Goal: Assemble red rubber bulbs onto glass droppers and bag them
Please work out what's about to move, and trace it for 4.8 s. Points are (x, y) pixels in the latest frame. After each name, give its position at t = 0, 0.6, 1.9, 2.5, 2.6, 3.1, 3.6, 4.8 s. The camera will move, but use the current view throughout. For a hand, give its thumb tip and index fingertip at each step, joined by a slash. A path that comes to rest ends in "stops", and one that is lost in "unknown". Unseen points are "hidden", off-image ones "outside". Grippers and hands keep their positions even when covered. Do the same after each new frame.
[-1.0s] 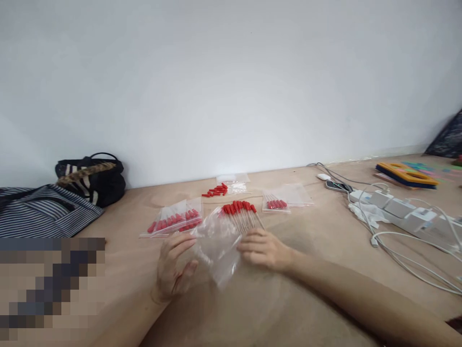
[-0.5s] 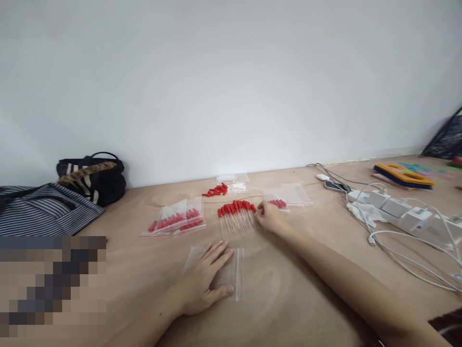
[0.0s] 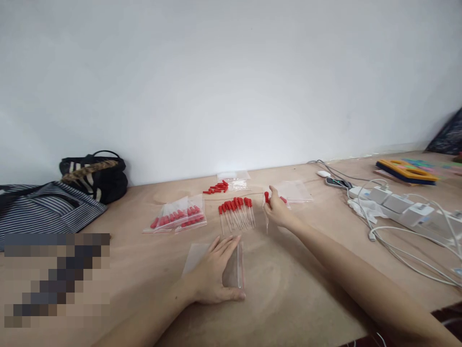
clear zip bag: (215, 269) (216, 266) (223, 260) (230, 263) stops
glass dropper with red bulb: (267, 207) (261, 230) (236, 264) stops
glass dropper with red bulb: hidden hidden (250, 209) (250, 209) (250, 208) (259, 205) (266, 227) (237, 259)
left hand: (246, 303)/(241, 237) (247, 289)/(238, 232) (223, 287)/(233, 252) unknown
right hand: (266, 206)/(266, 189) (260, 225)/(265, 216) (248, 263)/(246, 257) (256, 212)/(256, 214) (251, 206)/(253, 202) (259, 201)/(256, 197) (269, 220)/(272, 217) (261, 215)/(256, 214)

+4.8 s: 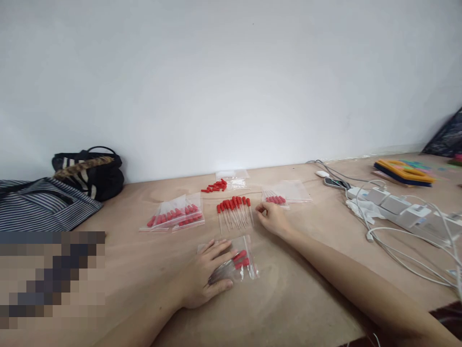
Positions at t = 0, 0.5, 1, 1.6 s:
glass dropper with red bulb: (250, 209) (250, 206) (269, 226) (259, 231)
right hand: (259, 214)/(254, 213) (248, 202)/(247, 199) (271, 214)/(274, 214) (258, 225)/(265, 225)

